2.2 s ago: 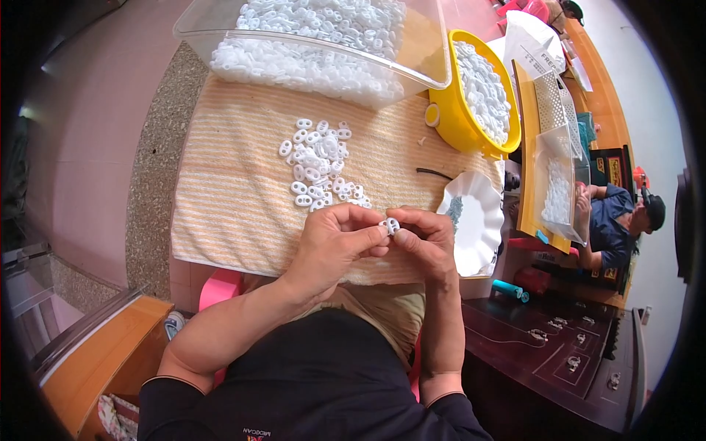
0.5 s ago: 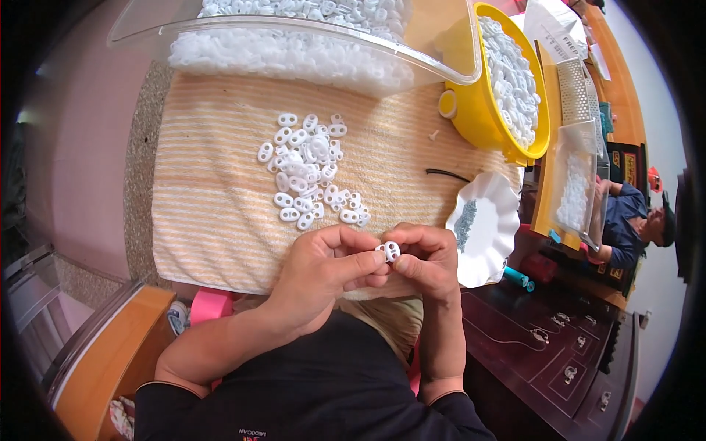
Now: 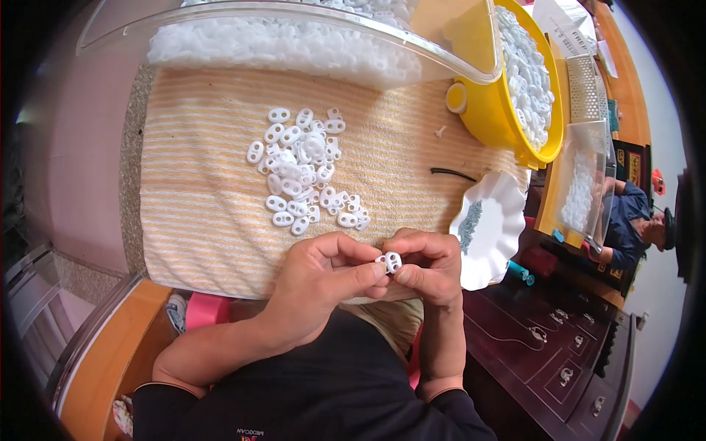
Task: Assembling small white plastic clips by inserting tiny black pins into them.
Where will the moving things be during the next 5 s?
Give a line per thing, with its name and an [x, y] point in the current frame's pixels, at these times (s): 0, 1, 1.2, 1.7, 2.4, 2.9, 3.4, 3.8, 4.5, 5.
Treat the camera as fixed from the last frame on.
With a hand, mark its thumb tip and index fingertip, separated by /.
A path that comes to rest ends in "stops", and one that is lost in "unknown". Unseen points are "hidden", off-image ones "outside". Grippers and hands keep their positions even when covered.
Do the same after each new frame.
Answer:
white oval two-hole clip shell: [393, 261] [391, 263] [391, 261] [395, 261] [395, 276] [407, 272] [556, 132] hidden hidden hidden
left hand: [377, 267]/[377, 258] [377, 271]/[380, 261] [377, 269]/[381, 259] [379, 269]/[383, 260] [389, 282]/[383, 280] [391, 277]/[384, 272] [412, 299]/[406, 296] [422, 358]/[418, 348] [425, 349]/[419, 340] [423, 334]/[413, 328]
right hand: [394, 274]/[389, 248] [390, 276]/[386, 249] [390, 273]/[386, 247] [390, 272]/[388, 245] [390, 284]/[388, 258] [396, 277]/[401, 262] [549, 145]/[557, 134] [380, 217]/[381, 199] [359, 206]/[366, 193] [361, 202]/[366, 193]

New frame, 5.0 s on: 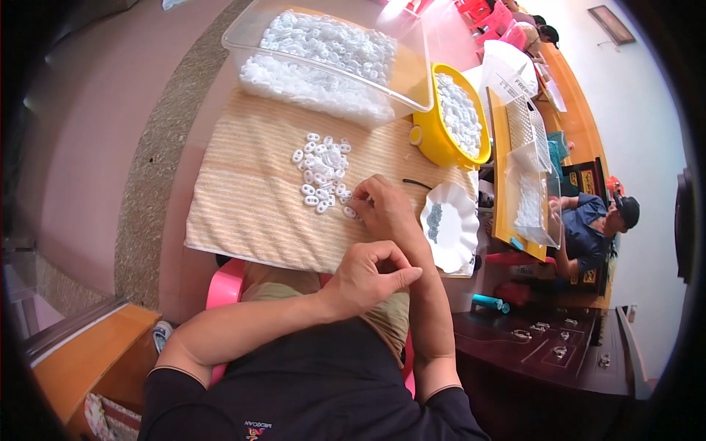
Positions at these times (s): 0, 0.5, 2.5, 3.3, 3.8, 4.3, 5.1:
small white clip insert: hidden hidden [385, 215] [381, 222] [382, 221] [385, 226] [387, 229]
left hand: [416, 274]/[407, 273] [387, 222]/[382, 228] [378, 216]/[384, 213] [378, 216]/[382, 215] [383, 224]/[384, 218] [384, 229]/[386, 224] unknown
right hand: [357, 203]/[361, 196] [366, 208]/[367, 199] [387, 221]/[393, 215] [422, 239]/[430, 228] [439, 244]/[443, 231] stops

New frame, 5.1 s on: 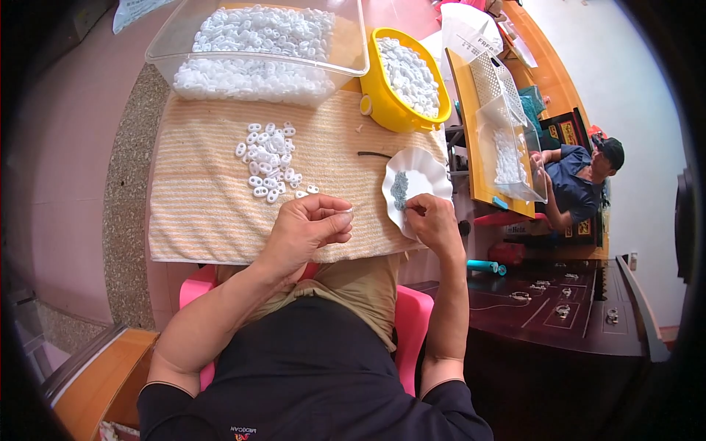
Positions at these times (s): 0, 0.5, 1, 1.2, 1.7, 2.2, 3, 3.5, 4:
tiny dark metal spring pin: hidden hidden hidden hidden hidden hidden [374, 219] [349, 216] [348, 216]
right hand: [413, 210]/[412, 204] [429, 201]/[429, 198] [442, 196]/[443, 187] [437, 198]/[438, 190] [433, 195]/[430, 189] [431, 197]/[431, 193] [379, 215]/[377, 211] [354, 217]/[351, 212] [352, 218]/[349, 213]

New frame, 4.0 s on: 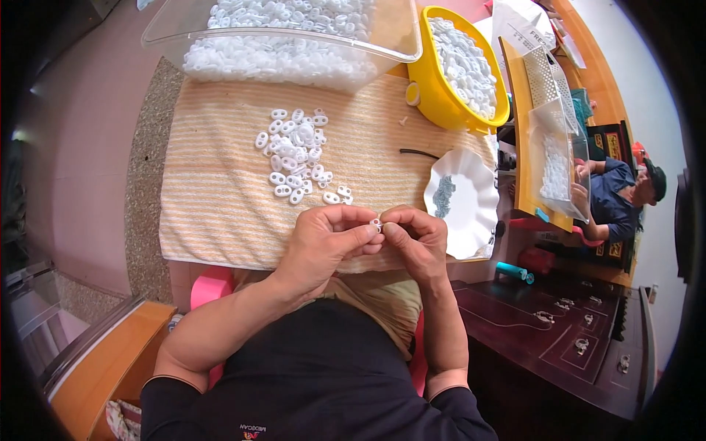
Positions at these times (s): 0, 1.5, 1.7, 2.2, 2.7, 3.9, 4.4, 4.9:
small white clip insert: [376, 225] [380, 231] [381, 231] [382, 236] [383, 238] [410, 275] [405, 261] [378, 222]
tiny dark metal spring pin: [382, 224] [386, 230] [386, 230] [388, 234] [388, 237] hidden hidden hidden
white oval two-hole clip shell: [331, 197] [331, 197] [331, 197] [331, 197] [331, 197] [328, 197] [356, 190] [378, 202]
left hand: [371, 227]/[375, 217] [375, 232]/[379, 226] [376, 231]/[379, 225] [377, 237]/[381, 231] [381, 240]/[382, 235] [405, 279]/[408, 273] [399, 268]/[405, 261] [368, 225]/[373, 214]
right hand: [386, 227]/[384, 220] [389, 231]/[385, 226] [389, 232]/[386, 226] [388, 237]/[388, 233] [387, 243]/[390, 237] [345, 208]/[342, 197] [366, 194]/[365, 188] [390, 201]/[386, 190]

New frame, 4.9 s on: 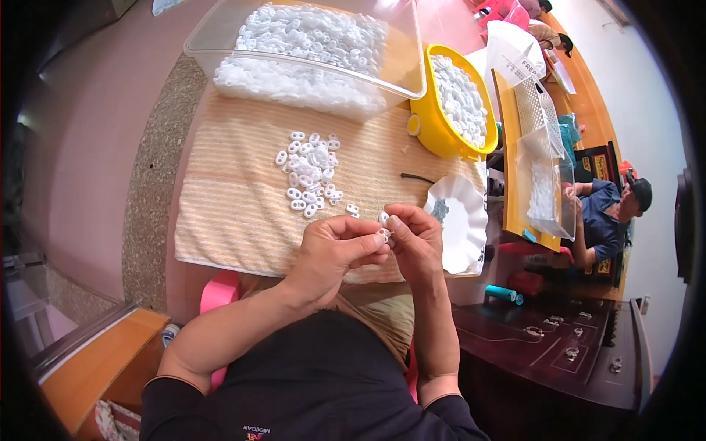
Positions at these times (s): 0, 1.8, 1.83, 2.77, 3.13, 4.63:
white oval two-hole clip shell: [384, 218] [388, 228] [388, 228] [386, 230] [383, 231] [384, 237]
right hand: [392, 219]/[389, 209] [387, 238]/[387, 218] [387, 238]/[388, 218] [387, 241]/[385, 222] [385, 241]/[383, 222] [382, 247]/[380, 228]

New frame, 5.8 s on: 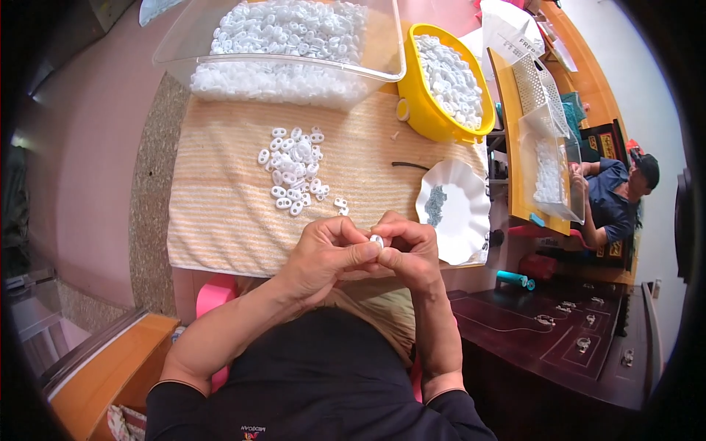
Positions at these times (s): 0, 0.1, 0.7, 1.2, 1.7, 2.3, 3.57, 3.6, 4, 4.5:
white oval two-hole clip shell: [376, 241] [376, 237] [481, 116] hidden hidden hidden hidden hidden hidden hidden
small white clip insert: [343, 211] [343, 211] [343, 211] [343, 211] [343, 210] hidden [374, 229] [374, 229] [374, 231] hidden
left hand: [371, 246]/[366, 246] [371, 243]/[365, 243] [385, 259]/[383, 256] [404, 312]/[402, 308] [404, 305]/[402, 300] [374, 237]/[368, 238] [368, 229]/[370, 226] [368, 229]/[369, 227] [371, 235]/[370, 232] unknown
right hand: [376, 256]/[373, 230] [376, 253]/[371, 228] [479, 127]/[484, 118] [358, 220]/[358, 207] [350, 215]/[353, 210] [362, 222]/[361, 213] [453, 214]/[453, 207] [452, 215]/[452, 208] [447, 219]/[448, 211] [446, 218]/[447, 210]

